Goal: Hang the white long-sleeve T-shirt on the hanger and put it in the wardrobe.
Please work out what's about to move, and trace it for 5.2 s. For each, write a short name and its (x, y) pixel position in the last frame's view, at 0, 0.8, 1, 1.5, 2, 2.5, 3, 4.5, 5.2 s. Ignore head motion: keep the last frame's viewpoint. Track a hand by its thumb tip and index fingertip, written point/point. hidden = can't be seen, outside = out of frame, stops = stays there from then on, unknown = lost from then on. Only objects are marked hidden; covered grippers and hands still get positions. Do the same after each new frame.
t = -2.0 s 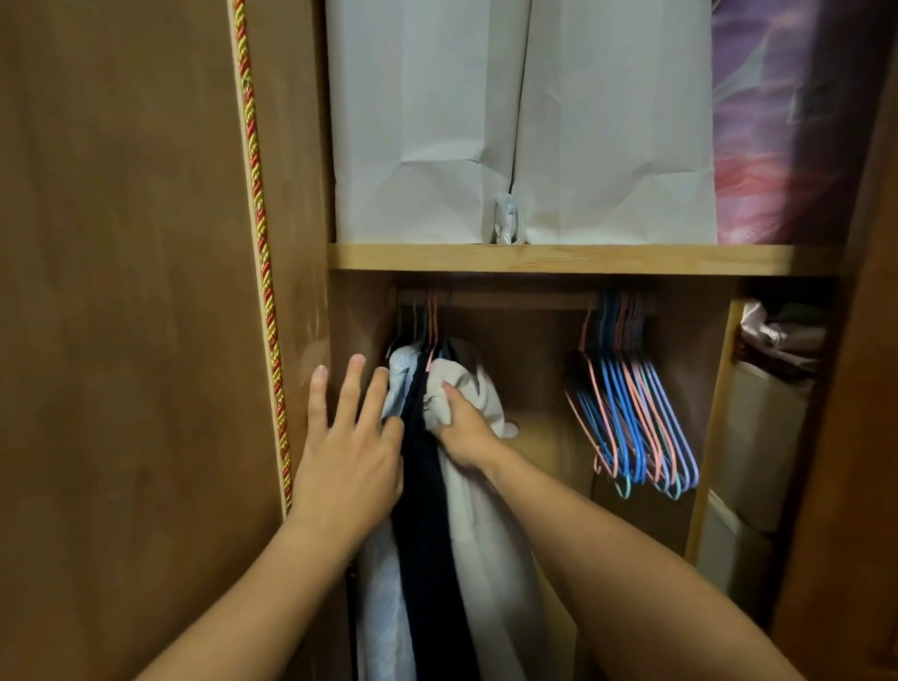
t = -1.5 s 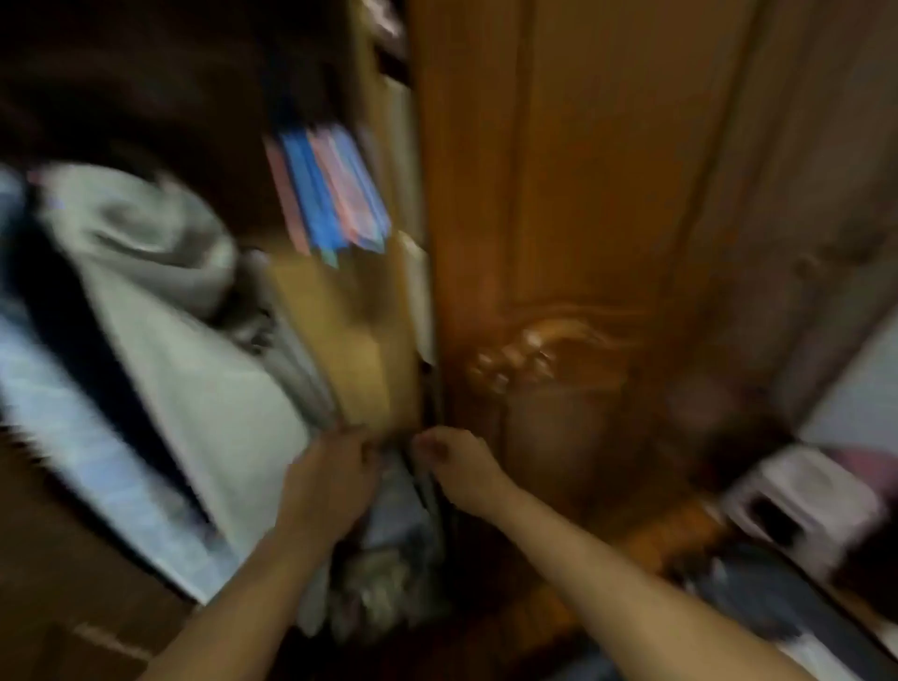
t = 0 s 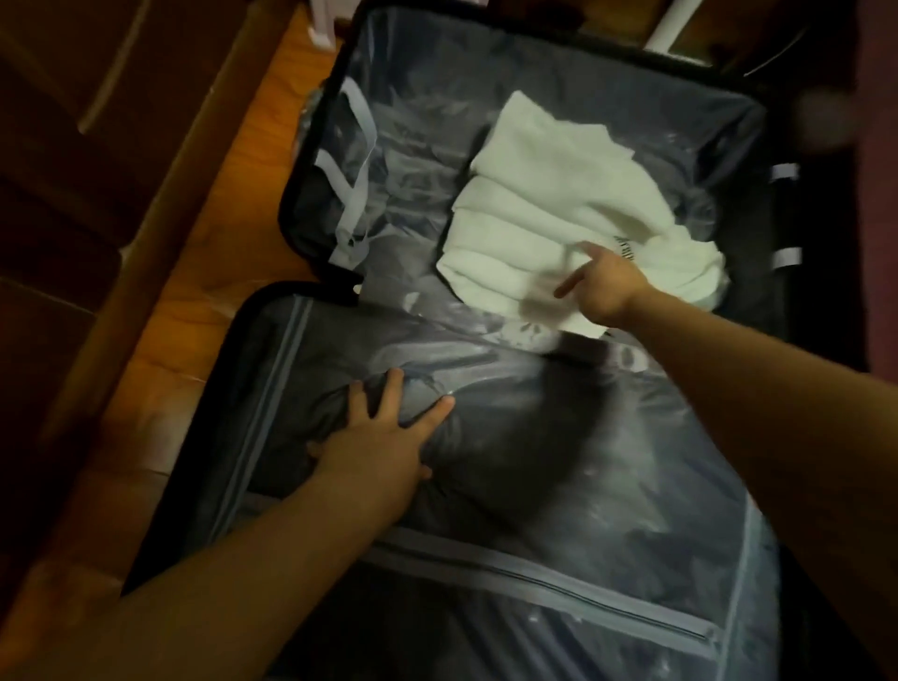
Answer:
white long-sleeve T-shirt: (568, 225) outside hidden hidden hidden hidden hidden hidden hidden
left hand: (432, 465)/(452, 393) outside/(368, 584) unknown
right hand: (575, 300)/(564, 298) outside unknown

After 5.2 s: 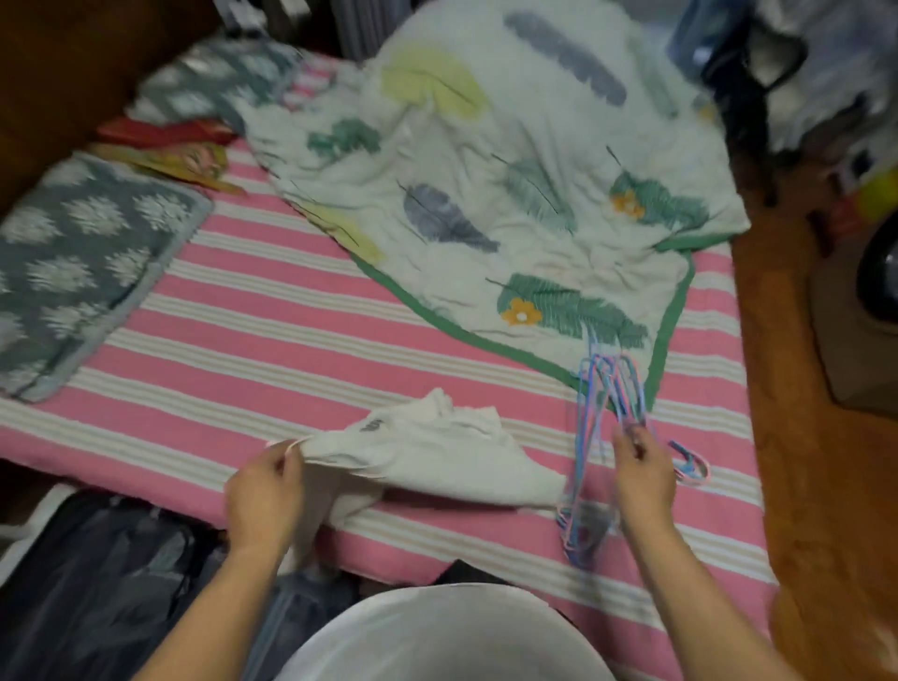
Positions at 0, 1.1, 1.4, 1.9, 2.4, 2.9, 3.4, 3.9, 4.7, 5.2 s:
white long-sleeve T-shirt: (407, 461) (286, 518) (247, 522) (173, 561) (175, 558) (195, 527) (121, 529) (41, 435) outside hidden
lavender hanger: (610, 442) (201, 297) (258, 301) (157, 383) (192, 372) (271, 369) (132, 230) outside hidden hidden
left hand: (291, 448)/(301, 456) (189, 407)/(211, 402) (127, 399)/(165, 383) outside outside/(7, 411) (18, 309)/(49, 351) outside/(21, 263) outside unknown
right hand: (619, 431)/(618, 426) (314, 312)/(301, 320) (315, 323)/(317, 326) (223, 419)/(224, 446) (275, 381)/(258, 411) (308, 359)/(296, 387) (180, 223)/(177, 253) (188, 103)/(157, 84) outside unknown

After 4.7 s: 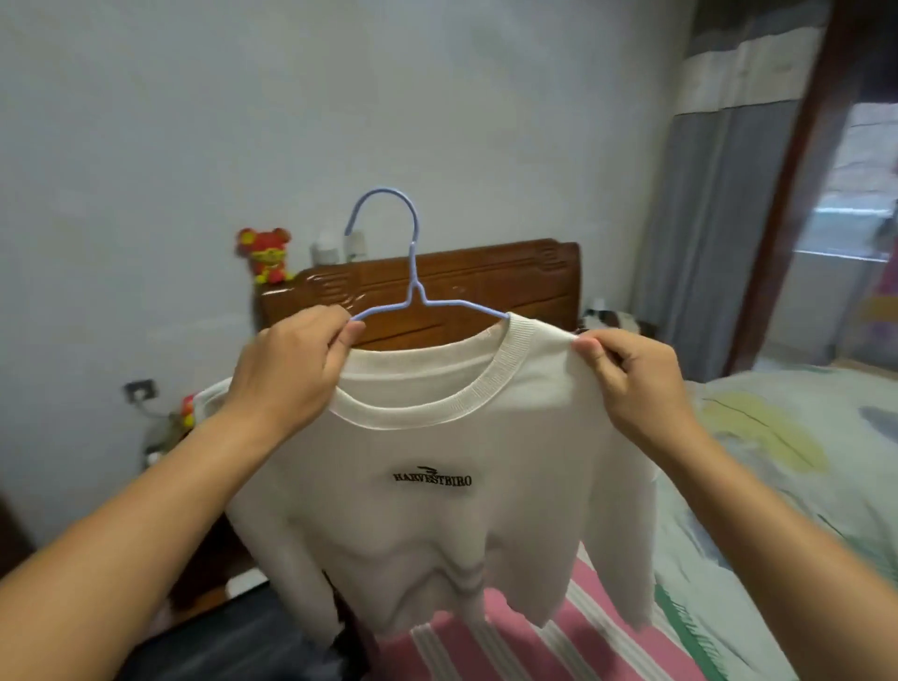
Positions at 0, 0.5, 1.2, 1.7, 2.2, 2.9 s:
white long-sleeve T-shirt: (442, 506) outside hidden hidden hidden hidden
lavender hanger: (417, 302) (129, 455) hidden hidden hidden hidden
left hand: (357, 328)/(348, 340) outside unknown
right hand: (580, 341)/(571, 352) (434, 464)/(428, 464) unknown

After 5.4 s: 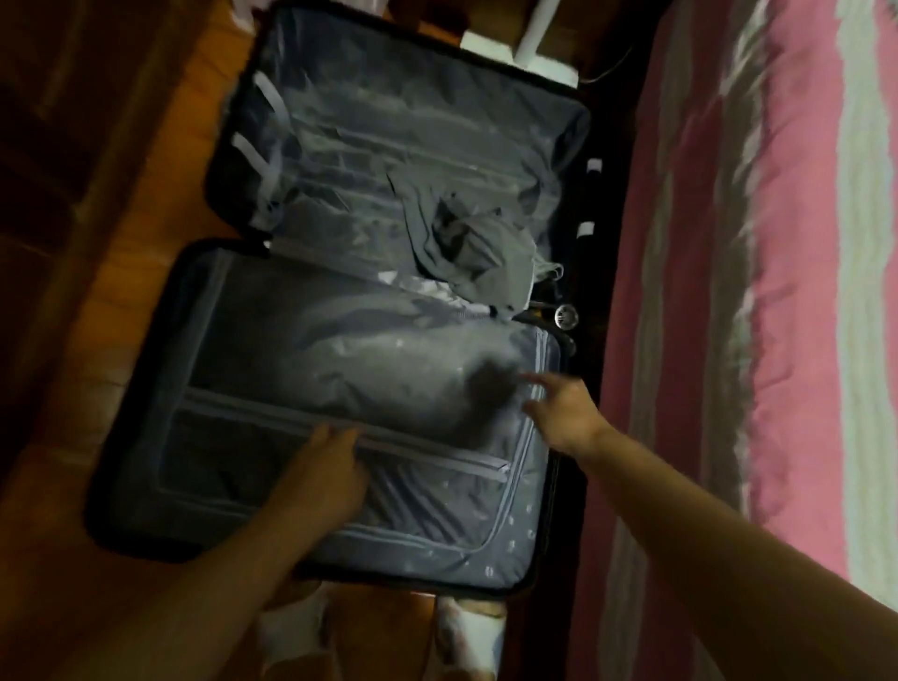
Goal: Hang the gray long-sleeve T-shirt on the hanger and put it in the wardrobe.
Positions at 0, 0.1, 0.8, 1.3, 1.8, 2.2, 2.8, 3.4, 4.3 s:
gray TRUESELF long-sleeve T-shirt: (477, 246) (477, 246) (477, 246) (477, 246) (438, 256) (540, 462) hidden hidden hidden
left hand: (355, 469)/(360, 429) (341, 454)/(347, 407) (259, 522)/(281, 461) (288, 442)/(316, 402) (288, 432)/(312, 402) outside/(357, 567) unknown
right hand: (523, 401)/(511, 388) (508, 333)/(492, 342) (519, 389)/(514, 369) (415, 300)/(429, 252) (417, 283)/(416, 290) outside/(642, 636) unknown

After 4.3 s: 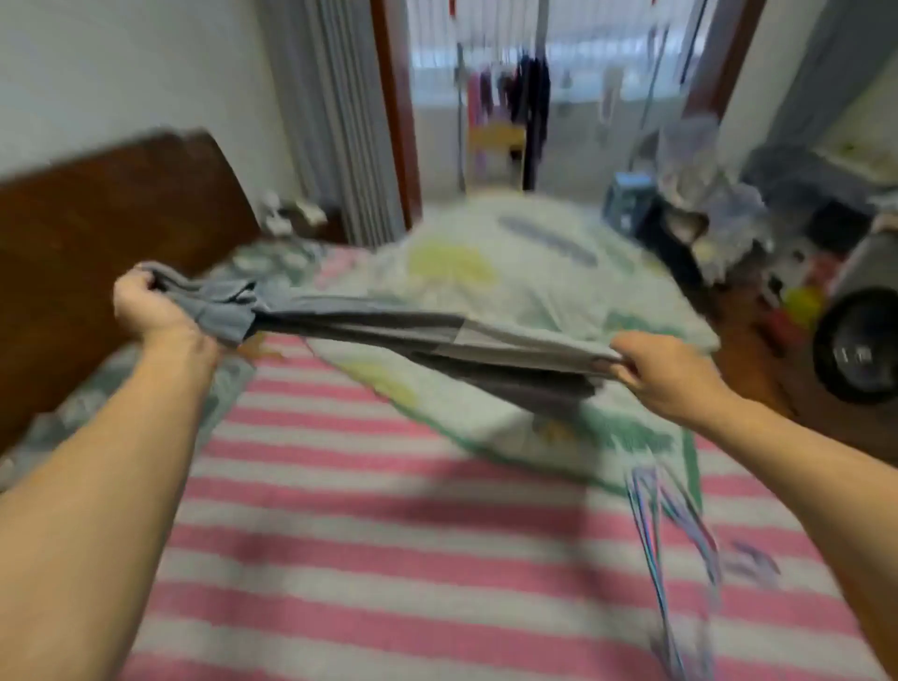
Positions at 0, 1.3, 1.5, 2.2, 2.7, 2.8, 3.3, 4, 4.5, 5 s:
gray TRUESELF long-sleeve T-shirt: (421, 344) (542, 530) (543, 532) (547, 520) (546, 511) (546, 507) (560, 510) (564, 516) (592, 523) (765, 358)
pink hanger: hidden (695, 565) (696, 560) (728, 652) (697, 615) (687, 603) (615, 587) (605, 574) (673, 552) (863, 110)
left hand: (161, 274)/(172, 278) outside (607, 680)/outside (575, 637)/(576, 639) (555, 631)/(561, 636) (566, 628)/(568, 631) (582, 634)/(584, 638) (576, 639)/(575, 652) (628, 626)/(640, 631) (697, 101)/(687, 64)
right hand: (613, 370)/(628, 372) (724, 583)/(728, 593) (724, 582)/(726, 593) (737, 632)/(739, 650) (715, 596)/(701, 593) (710, 599)/(694, 592) (633, 571)/(633, 565) (595, 579)/(598, 573) (661, 565)/(660, 555) (882, 110)/(860, 120)

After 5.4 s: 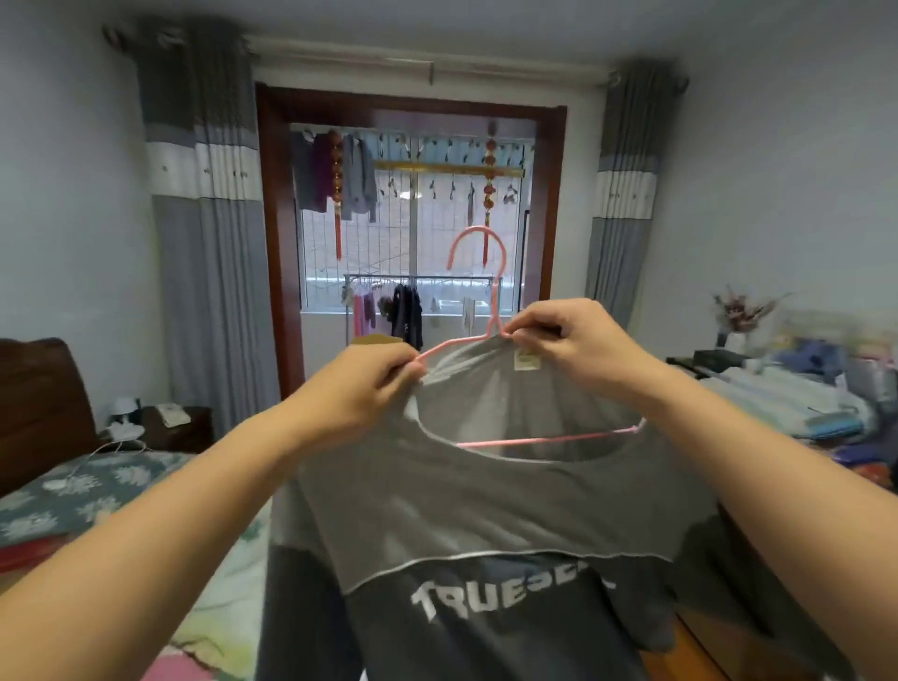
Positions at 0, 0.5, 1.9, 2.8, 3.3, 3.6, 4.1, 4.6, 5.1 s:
gray TRUESELF long-sleeve T-shirt: (498, 555) outside hidden hidden hidden hidden hidden hidden hidden
pink hanger: (494, 344) (279, 531) hidden hidden hidden hidden hidden hidden hidden
left hand: (422, 366)/(418, 387) (168, 583)/(152, 586) unknown
right hand: (514, 337)/(502, 335) (457, 527)/(468, 558) unknown

